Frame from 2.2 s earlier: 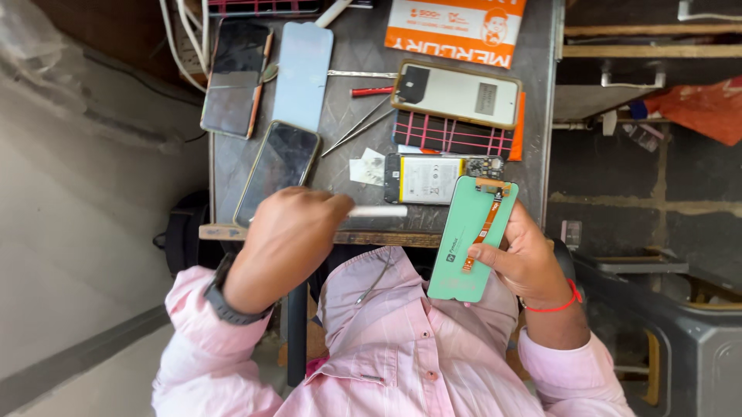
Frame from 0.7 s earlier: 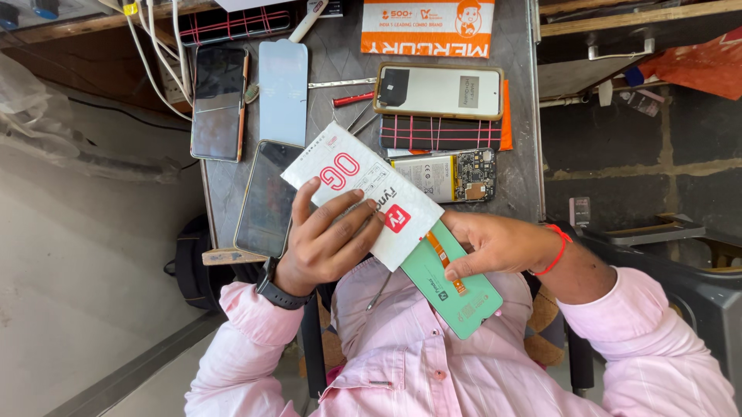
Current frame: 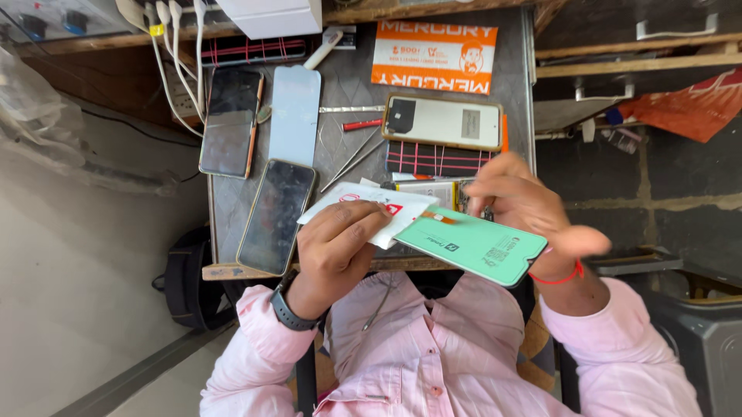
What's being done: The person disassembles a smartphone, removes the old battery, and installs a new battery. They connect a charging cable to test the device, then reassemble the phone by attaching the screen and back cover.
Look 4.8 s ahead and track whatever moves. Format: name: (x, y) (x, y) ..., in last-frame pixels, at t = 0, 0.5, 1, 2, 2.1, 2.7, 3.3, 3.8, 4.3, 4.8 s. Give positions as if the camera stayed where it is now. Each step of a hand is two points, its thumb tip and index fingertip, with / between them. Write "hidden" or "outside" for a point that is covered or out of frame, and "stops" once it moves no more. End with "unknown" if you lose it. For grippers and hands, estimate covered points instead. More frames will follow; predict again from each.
green-backed replacement LCD screen: (467, 244) (479, 210) (452, 194) hidden hidden hidden hidden hidden hidden hidden
white and red Fyndus LCD pouch: (371, 206) (388, 217) (408, 214) (327, 189) (337, 188) stops
opened smartphone with cracked screen: (438, 193) (438, 193) (438, 193) (438, 193) (438, 193) (438, 221) (441, 238) (421, 243) stops
left hand: (367, 233)/(383, 213) (386, 228)/(386, 206) (382, 205)/(386, 189) (296, 167)/(276, 123) (319, 175)/(298, 138) (403, 219)/(403, 202) (413, 234)/(399, 224) (408, 237)/(401, 231) stops
right hand: (606, 236)/(470, 185) (478, 222)/(488, 203) (456, 215)/(443, 195) (436, 232)/(423, 180) (437, 232)/(423, 181) (450, 231)/(450, 181) (445, 238)/(434, 213) (429, 249)/(423, 224) stops

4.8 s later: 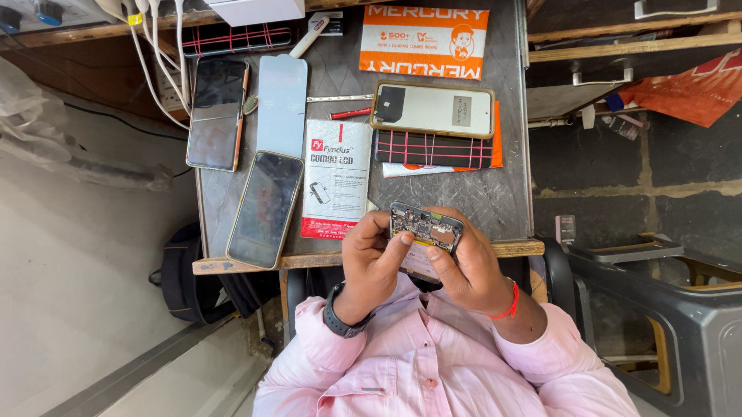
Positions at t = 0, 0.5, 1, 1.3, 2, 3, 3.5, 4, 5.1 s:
opened smartphone with cracked screen: (423, 242) (422, 241) (438, 215) (410, 217) (408, 230) (439, 234) (442, 248) (438, 246) (435, 214)
left hand: (409, 233)/(406, 228) (409, 235)/(406, 227) (446, 254)/(407, 191) (419, 265)/(415, 198) (368, 243)/(428, 215) (467, 287)/(429, 208) (415, 233)/(416, 222) (410, 232)/(410, 223) (407, 198)/(411, 188)
right hand: (430, 247)/(425, 224) (432, 244)/(428, 218) (450, 221)/(442, 193) (452, 241)/(437, 188) (449, 213)/(426, 208) (408, 271)/(413, 216) (449, 222)/(419, 274) (442, 221)/(414, 276) (438, 196)/(402, 212)

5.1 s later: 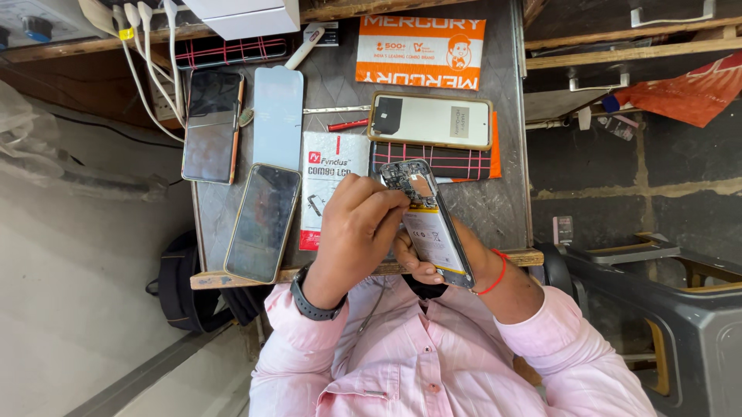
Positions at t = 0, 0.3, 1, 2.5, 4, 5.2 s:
opened smartphone with cracked screen: (428, 224) (429, 227) (408, 224) (389, 227) (430, 240) (431, 246)
left hand: (400, 210)/(403, 200) (402, 213)/(402, 205) (390, 224)/(392, 189) (390, 223)/(395, 208) (408, 216)/(406, 208) (406, 223)/(401, 216)
right hand: (431, 206)/(395, 222) (428, 198)/(397, 239) (423, 217)/(395, 200) (397, 238)/(398, 214) (442, 224)/(414, 226) (434, 220)/(411, 242)

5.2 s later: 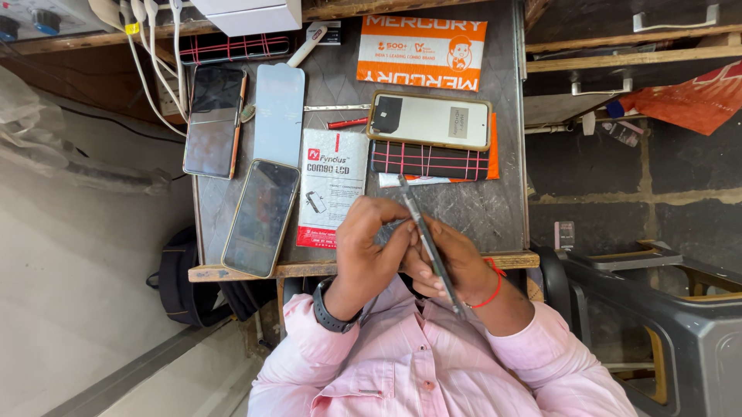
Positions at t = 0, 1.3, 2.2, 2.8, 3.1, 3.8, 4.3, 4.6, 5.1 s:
opened smartphone with cracked screen: (431, 246) (455, 230) (469, 228) (451, 239) (413, 237) (391, 246) (386, 250) (394, 245) (400, 243)
left hand: (407, 222)/(402, 215) (430, 246)/(425, 206) (440, 258)/(426, 213) (433, 254)/(426, 213) (380, 243)/(414, 220) (397, 233)/(401, 218) (399, 245)/(402, 225) (401, 240)/(404, 223) (408, 237)/(411, 220)
right hand: (436, 220)/(412, 241) (454, 209)/(424, 228) (468, 202)/(437, 226) (443, 228)/(425, 248) (430, 225)/(411, 203) (401, 253)/(399, 222) (397, 260)/(400, 239) (404, 253)/(403, 224) (411, 251)/(410, 214)

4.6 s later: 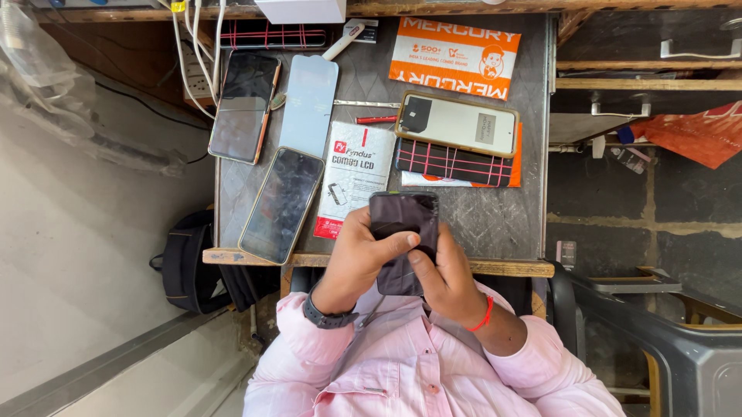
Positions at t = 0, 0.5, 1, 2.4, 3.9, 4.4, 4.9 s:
opened smartphone with cracked screen: (405, 242) (411, 240) (410, 241) (451, 240) (440, 246) (422, 243) (464, 235)
left hand: (413, 237)/(417, 220) (421, 234)/(425, 217) (420, 235)/(425, 222) (422, 244)/(439, 212) (432, 259)/(430, 218) (409, 231)/(417, 217) (415, 254)/(420, 241)
right hand: (413, 251)/(414, 223) (421, 249)/(423, 213) (420, 249)/(422, 214) (470, 232)/(431, 235) (460, 229)/(430, 232) (442, 236)/(419, 227) (480, 220)/(446, 222)

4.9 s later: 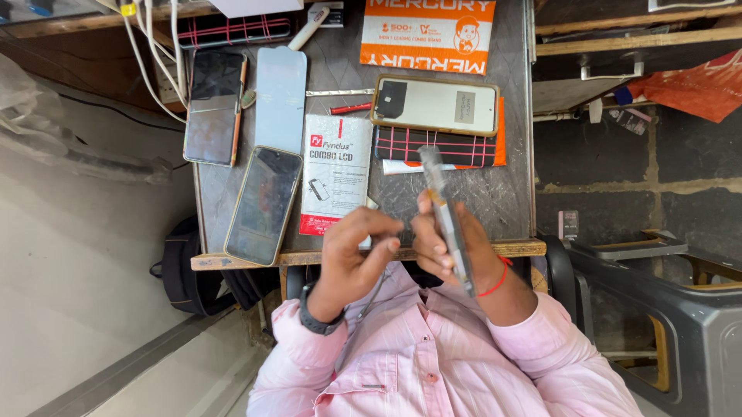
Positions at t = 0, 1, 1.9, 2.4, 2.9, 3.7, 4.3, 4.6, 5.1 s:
opened smartphone with cracked screen: (446, 220) (436, 182) (441, 179) (447, 179) (454, 181) (458, 183) (450, 191) stops
charging cable: (362, 317) (353, 286) (408, 257) (406, 254) (405, 254) (401, 246) stops
left hand: (398, 243)/(402, 230) (361, 287)/(368, 280) (405, 265)/(402, 263) (407, 264)/(401, 268) (404, 259)/(392, 278) (398, 252)/(398, 264) (397, 249)/(397, 255) (395, 249)/(392, 259) (395, 250)/(392, 259)
right hand: (462, 203)/(426, 208) (448, 194)/(432, 169) (455, 192)/(441, 169) (457, 193)/(448, 166) (457, 201)/(456, 165) (454, 206)/(459, 171) (442, 212)/(455, 168) (440, 211)/(453, 169) (440, 212)/(450, 173)

